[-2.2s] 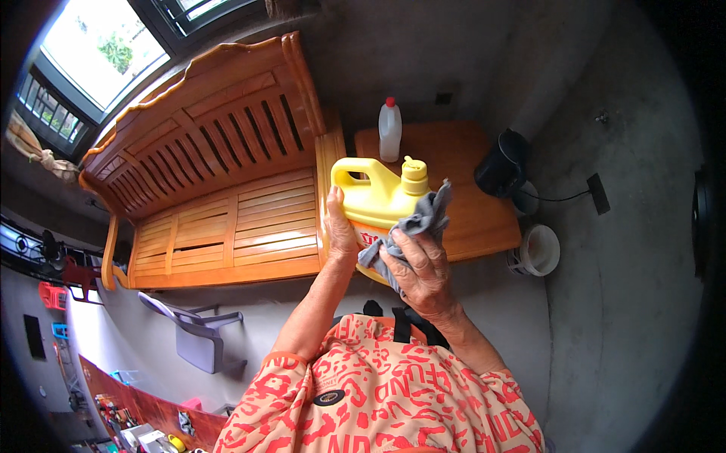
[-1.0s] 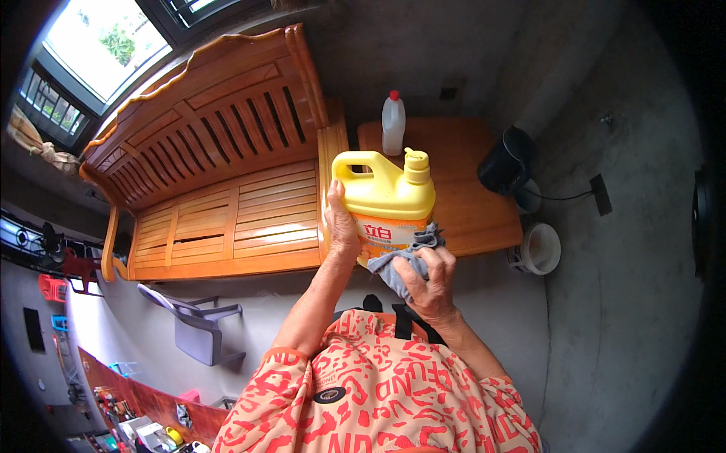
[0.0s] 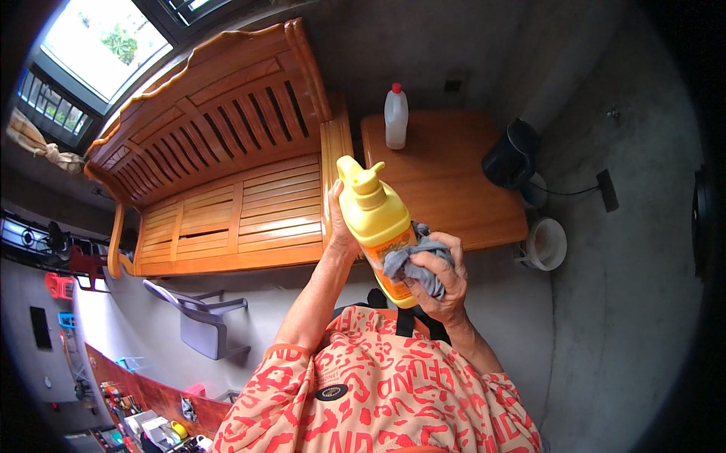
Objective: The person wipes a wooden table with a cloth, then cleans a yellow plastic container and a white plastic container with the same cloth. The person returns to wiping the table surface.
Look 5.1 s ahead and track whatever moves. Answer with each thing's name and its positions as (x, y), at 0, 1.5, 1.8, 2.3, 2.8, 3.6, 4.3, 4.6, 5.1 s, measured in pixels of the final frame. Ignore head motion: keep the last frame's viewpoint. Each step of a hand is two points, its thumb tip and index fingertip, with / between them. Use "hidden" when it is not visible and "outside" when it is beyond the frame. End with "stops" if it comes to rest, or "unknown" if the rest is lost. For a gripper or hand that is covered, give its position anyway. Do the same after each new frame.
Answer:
yellow plastic detergent jug: (379, 229) (379, 258) (381, 260) (381, 261) (393, 267) (387, 270) (377, 256) (378, 254) (370, 256)
grey cloth: (417, 260) (415, 237) (416, 261) (409, 244) (414, 190) (410, 208) (414, 248) (413, 232) (406, 225)
left hand: (334, 181)/(371, 178) (374, 207)/(403, 215) (374, 204)/(405, 213) (376, 201)/(409, 213) (387, 206)/(417, 214) (388, 204)/(418, 213) (369, 198)/(400, 208) (369, 198)/(397, 207) (358, 201)/(392, 208)
right hand: (407, 280)/(414, 260) (406, 256)/(408, 238) (403, 277)/(407, 259) (395, 257)/(402, 239) (405, 209)/(405, 190) (402, 226)/(398, 211) (403, 280)/(399, 264) (407, 247)/(407, 235) (399, 233)/(400, 223)

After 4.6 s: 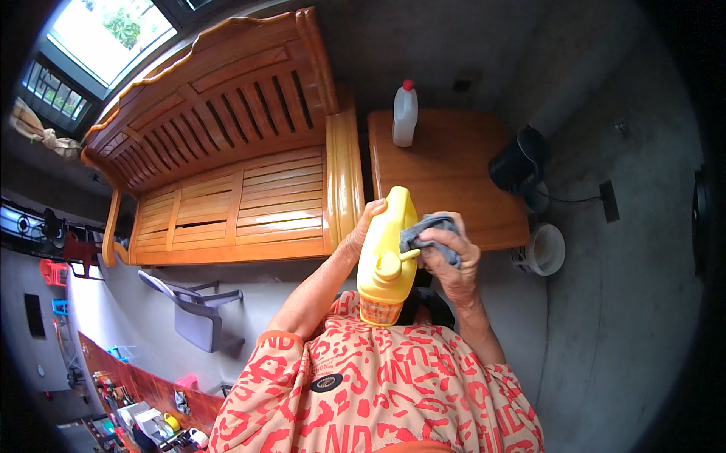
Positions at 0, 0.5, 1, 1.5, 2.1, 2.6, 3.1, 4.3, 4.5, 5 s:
yellow plastic detergent jug: (387, 256) (380, 259) (384, 261) (373, 267) (380, 247) (374, 261) (361, 255) (350, 246) (345, 244) (355, 258)
grey cloth: (429, 238) (420, 229) (426, 228) (405, 225) (400, 192) (387, 215) (397, 214) (400, 221) (393, 244) (394, 225)
left hand: (381, 198)/(409, 208) (370, 201)/(403, 209) (376, 208)/(386, 215) (375, 246)/(365, 237) (388, 232)/(386, 228) (383, 261)/(379, 254) (344, 227)/(345, 230) (313, 235)/(315, 236) (309, 232)/(311, 231) (333, 251)/(336, 247)
right hand: (421, 253)/(422, 240) (413, 237)/(414, 227) (424, 221)/(418, 213) (404, 224)/(399, 218) (398, 195)/(398, 189) (385, 228)/(382, 214) (394, 219)/(395, 209) (392, 227)/(401, 211) (381, 259)/(395, 235) (390, 242)/(395, 219)

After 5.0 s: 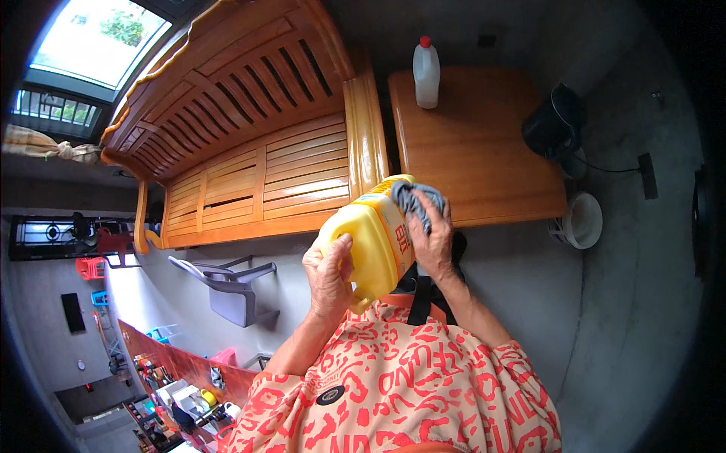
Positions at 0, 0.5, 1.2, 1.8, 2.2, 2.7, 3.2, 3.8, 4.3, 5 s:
yellow plastic detergent jug: (369, 241) (371, 231) (370, 249) (366, 254) (365, 255) (360, 230) (361, 208) (363, 202) (365, 206) (369, 212)
grey cloth: (415, 200) (400, 236) (407, 209) (391, 230) (404, 219) (390, 209) (388, 197) (377, 188) (385, 173) (357, 166)
left hand: (344, 235)/(349, 230) (368, 265)/(360, 257) (374, 284)/(360, 279) (389, 293)/(369, 290) (385, 304)/(369, 302) (381, 270)/(375, 267) (387, 237)/(381, 237) (389, 238)/(384, 239) (387, 248)/(383, 249) (389, 251)/(385, 253)
right hand: (411, 218)/(415, 193) (399, 253)/(393, 227) (411, 223)/(404, 205) (397, 249)/(386, 228) (407, 236)/(398, 220) (394, 223)/(385, 208) (394, 211)/(382, 196) (384, 197)/(373, 184) (386, 183)/(382, 171) (360, 177)/(354, 166)

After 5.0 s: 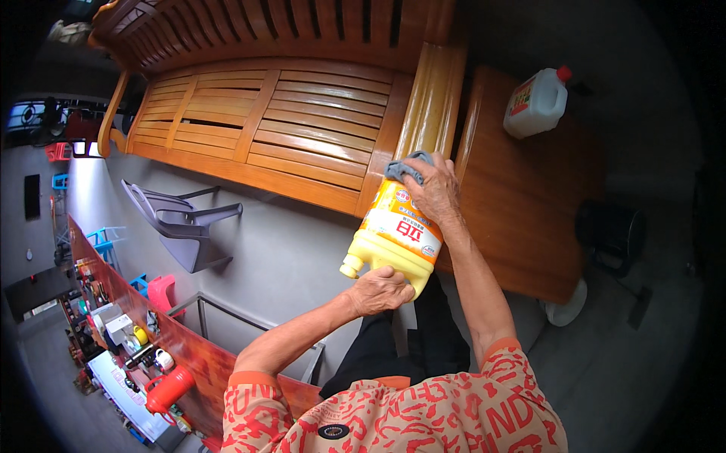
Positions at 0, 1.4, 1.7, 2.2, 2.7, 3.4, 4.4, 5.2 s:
yellow plastic detergent jug: (397, 232) (389, 209) (387, 207) (389, 205) (390, 204) (385, 203) (428, 209) (429, 214)
grey cloth: (407, 169) (424, 159) (422, 161) (391, 195) (453, 174) (419, 168) (419, 224) (428, 223)
left hand: (403, 292)/(398, 294) (380, 260)/(373, 242) (380, 222)/(372, 229) (372, 227)/(352, 215) (368, 223)/(351, 213) (383, 219)/(355, 201) (389, 220)/(389, 209) (415, 234)/(399, 216)
right hand: (405, 184)/(404, 166) (422, 171)/(426, 155) (418, 177)/(422, 159) (390, 211)/(390, 187) (447, 181)/(452, 171) (413, 185)/(415, 162) (417, 240)/(417, 219) (425, 234)/(428, 215)

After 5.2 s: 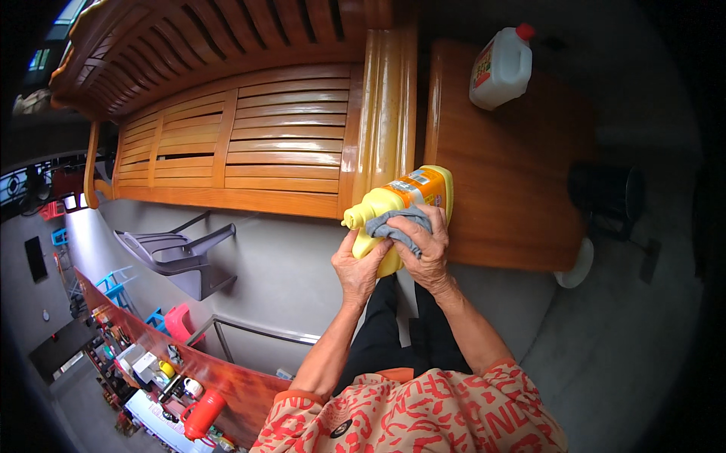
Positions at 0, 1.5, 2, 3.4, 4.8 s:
yellow plastic detergent jug: (400, 213) (411, 235) (410, 209) (487, 175) (501, 180)
grey cloth: (397, 225) (419, 201) (462, 198) (498, 208) (500, 231)
left hand: (388, 237)/(370, 220) (413, 251)/(394, 232) (404, 226)/(388, 209) (493, 184)/(471, 161) (503, 216)/(488, 169)
right hand: (397, 236)/(394, 219) (418, 221)/(413, 203) (453, 206)/(457, 186) (483, 220)/(488, 199) (494, 249)/(501, 217)

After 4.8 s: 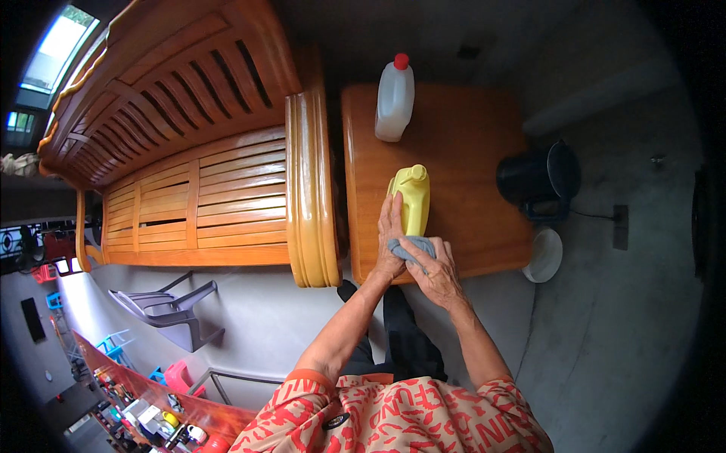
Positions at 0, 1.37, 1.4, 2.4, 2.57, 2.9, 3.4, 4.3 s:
grey cloth: (411, 248) (346, 279) (348, 274) (390, 199) (390, 198) (389, 206) (386, 201) (388, 207)
left hand: (421, 234)/(394, 196) (340, 263)/(341, 242) (346, 255)/(345, 236) (413, 180)/(418, 165) (415, 180)/(420, 167) (406, 207)/(410, 197) (401, 188)/(400, 177) (384, 208)/(387, 194)
right hand: (410, 265)/(407, 236) (429, 230)/(436, 217) (430, 225)/(439, 210) (415, 219)/(432, 188) (416, 218)/(433, 187) (415, 217)/(430, 185) (412, 220)/(425, 189) (416, 228)/(426, 193)

